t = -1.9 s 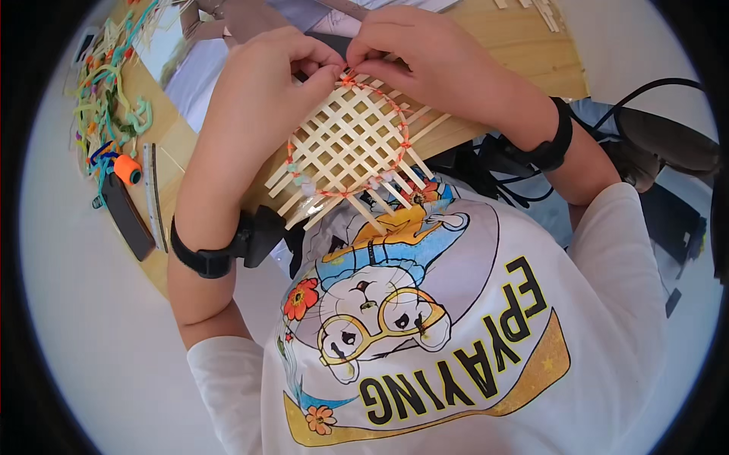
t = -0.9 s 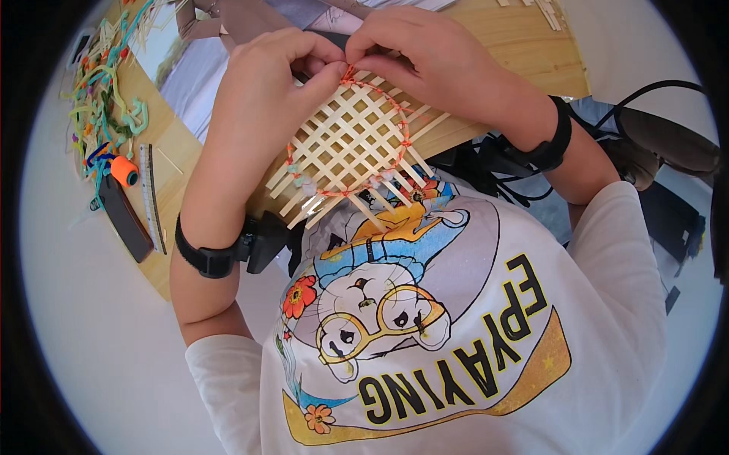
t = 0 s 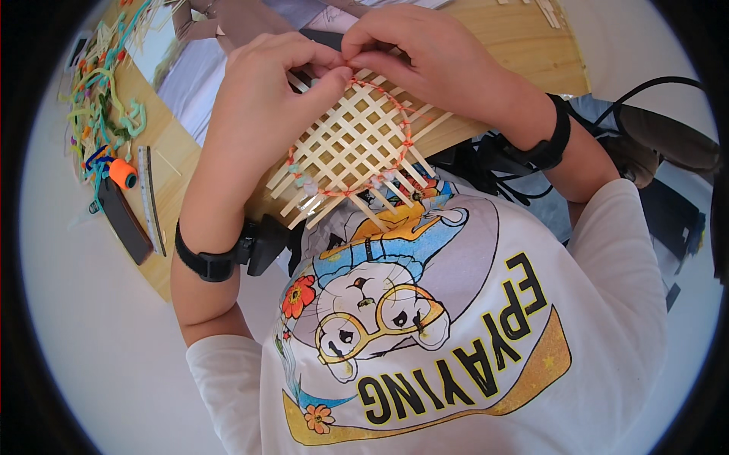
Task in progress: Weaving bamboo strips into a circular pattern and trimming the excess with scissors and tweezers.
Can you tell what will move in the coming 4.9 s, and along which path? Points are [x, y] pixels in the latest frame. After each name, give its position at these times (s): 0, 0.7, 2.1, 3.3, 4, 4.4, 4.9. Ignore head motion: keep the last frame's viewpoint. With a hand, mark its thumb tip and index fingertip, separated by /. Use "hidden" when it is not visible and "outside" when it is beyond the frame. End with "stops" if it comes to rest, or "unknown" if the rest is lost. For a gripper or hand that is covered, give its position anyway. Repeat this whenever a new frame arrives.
woven bamboo lattice with orange ring: [349, 138] [349, 137] [347, 139] [348, 146] [345, 143] [349, 111] outside
left hand: [339, 73]/[331, 64] [337, 70]/[332, 63] [339, 74]/[326, 72] [336, 82]/[316, 67] [307, 63]/[285, 55] [237, 141]/[178, 68] [164, 47]/[170, 31]
right hand: [363, 65]/[359, 53] [366, 71]/[365, 56] [368, 76]/[372, 65] [427, 125]/[416, 117] [405, 61]/[400, 45] [402, 49]/[406, 52] outside

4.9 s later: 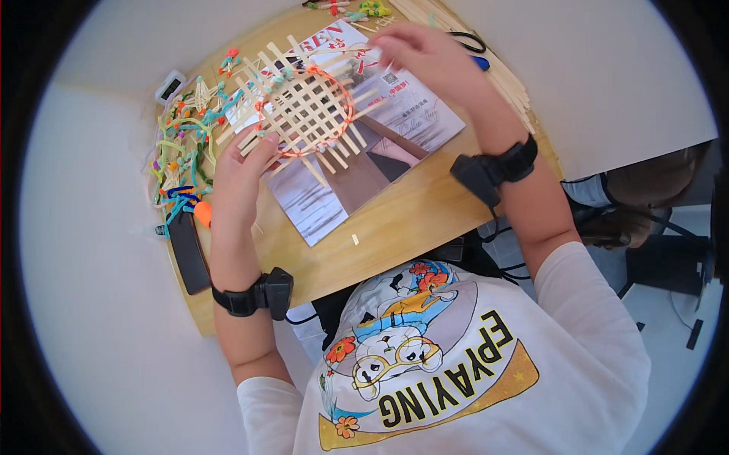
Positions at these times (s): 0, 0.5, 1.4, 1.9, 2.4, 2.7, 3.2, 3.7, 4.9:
woven bamboo lattice with orange ring: [305, 110] [310, 121] [291, 114] [300, 130] [258, 118] [265, 109] [265, 113] [266, 114] [299, 125]
black-handled scissors: [465, 41] [441, 39] [410, 7] [364, 50] [355, 82] [349, 95] stops
small pink thread snips: [425, 67] [425, 67] hidden hidden hidden hidden hidden [399, 64] [396, 64]
left hand: [276, 135]/[273, 122] [274, 140]/[268, 128] [253, 138]/[237, 127] [258, 135]/[247, 114] [210, 133]/[209, 118] [219, 128]/[200, 113] [213, 138]/[189, 116] [217, 137]/[190, 118] [252, 140]/[225, 120]
right hand: [380, 50]/[373, 46] [454, 47]/[446, 34] [425, 23]/[398, 12] [351, 101]/[343, 71] [373, 98]/[363, 66] [406, 75]/[401, 57] [408, 72]/[407, 64] [399, 84]/[398, 73] [354, 87]/[340, 84]

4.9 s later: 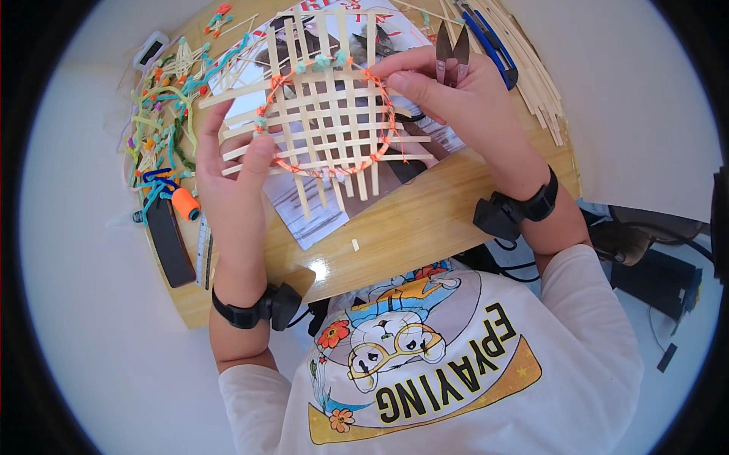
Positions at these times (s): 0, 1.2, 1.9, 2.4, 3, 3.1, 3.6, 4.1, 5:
woven bamboo lattice with orange ring: [327, 118] [311, 106] [287, 108] [281, 108] [287, 112] [287, 113] [285, 115] [286, 113] [290, 117]
small pink thread snips: [451, 59] [444, 62] [406, 59] [393, 88] [397, 93] [397, 93] [403, 97] stops
left hand: [272, 134]/[238, 105] [278, 132]/[288, 123] [262, 135]/[262, 117] [252, 129]/[251, 115] [258, 144]/[249, 120] [258, 144]/[251, 120] [257, 138]/[249, 118] [257, 136]/[249, 115] [258, 141]/[251, 121]
right hand: [396, 79]/[378, 71] [399, 73]/[362, 70] [406, 87]/[397, 54] [411, 91]/[393, 83] [404, 100]/[399, 91] [404, 98]/[402, 91] [410, 101]/[405, 93] [410, 108]/[402, 99] [409, 102]/[404, 100]

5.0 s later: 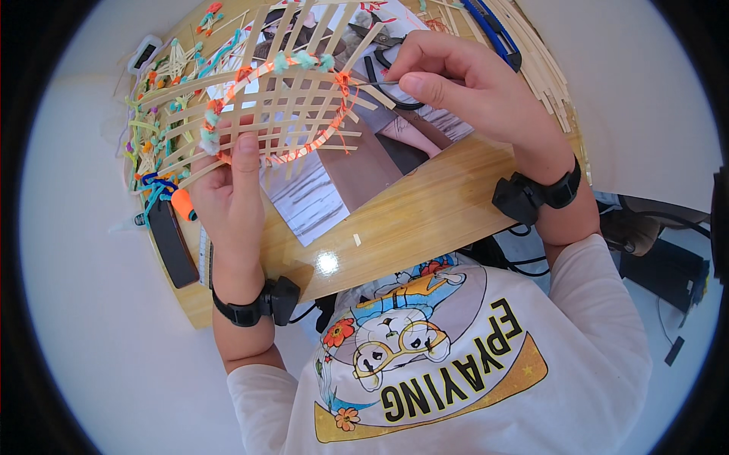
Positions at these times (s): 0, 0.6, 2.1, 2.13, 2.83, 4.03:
woven bamboo lattice with orange ring: [279, 110] [272, 105] [238, 97] [239, 100] [253, 103] [262, 104]
small pink thread snips: [399, 82] [413, 79] [380, 115] [377, 119] [376, 113] [377, 128]
left hand: [246, 137]/[239, 117] [242, 130]/[239, 113] [207, 130]/[224, 126] [208, 132]/[223, 127] [220, 139]/[219, 120] [233, 139]/[230, 118]
right hand: [402, 88]/[398, 87] [407, 92]/[402, 83] [398, 101]/[378, 123] [390, 105]/[374, 127] [387, 103]/[374, 126] [380, 119]/[376, 139]

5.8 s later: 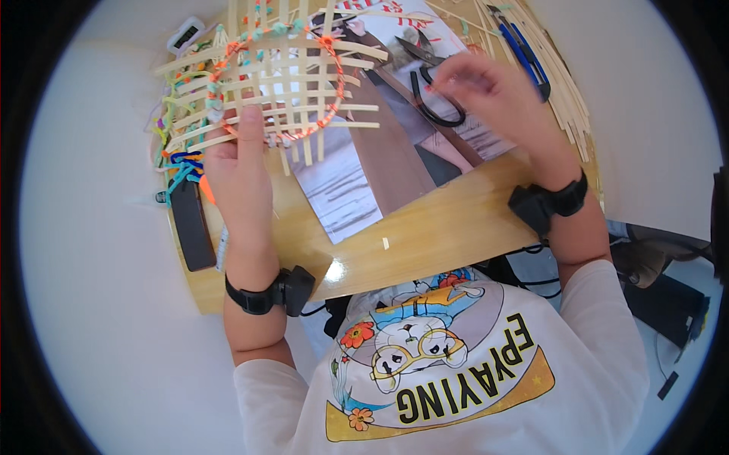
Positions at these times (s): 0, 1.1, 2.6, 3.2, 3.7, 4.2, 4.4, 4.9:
woven bamboo lattice with orange ring: [278, 84] [378, 107] [372, 171] [348, 154] [348, 149] [344, 135] [333, 121] [364, 104]
black-handled scissors: [433, 75] [433, 75] [433, 75] [433, 75] [433, 75] [453, 77] [474, 92] [489, 86]
small pink thread snips: hidden hidden [420, 101] [416, 89] [444, 44] hidden hidden hidden
left hand: [248, 105]/[259, 106] [292, 107]/[328, 103] [336, 140]/[325, 124] [310, 126]/[295, 123] [311, 127]/[301, 120] [296, 118]/[284, 108] [281, 110]/[269, 104] [248, 112]/[275, 89]
right hand: [445, 89]/[437, 78] [433, 82]/[426, 85] [401, 130]/[400, 130] [423, 105]/[399, 66] [449, 64]/[447, 30] [450, 92]/[442, 54] [436, 83]/[441, 59] [446, 78]/[446, 38]

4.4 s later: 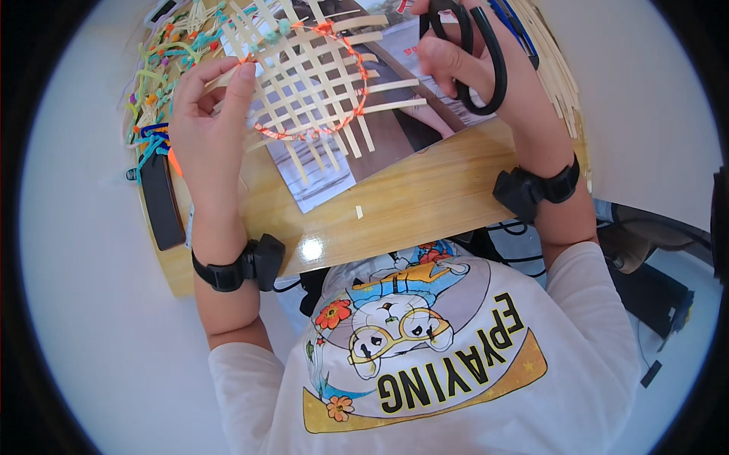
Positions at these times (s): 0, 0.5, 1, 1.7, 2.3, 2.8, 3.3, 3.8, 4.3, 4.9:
woven bamboo lattice with orange ring: [305, 82] [339, 62] [295, 51] [241, 34] [282, 37] [300, 45] [297, 42] [241, 32] [327, 37] [324, 73]
black-handled scissors: [461, 43] [477, 39] [502, 14] [416, 49] [421, 52] [425, 51] [421, 43] [422, 44] [487, 21] [477, 32]
left hand: [251, 71]/[238, 65] [214, 72]/[246, 51] [251, 85]/[264, 71] [204, 78]/[224, 65] [249, 83]/[260, 61] [270, 82]/[290, 71] [258, 84]/[288, 71] [215, 78]/[239, 57] [332, 215]/[310, 93] [245, 84]/[253, 79]
right hand: [418, 40]/[424, 19] [429, 36]/outside [495, 10]/outside [423, 94]/[378, 42] [422, 77]/[373, 44] [421, 68]/[366, 35] [425, 70]/[367, 31] [419, 105]/[373, 43] [437, 37]/outside [426, 19]/[415, 4]

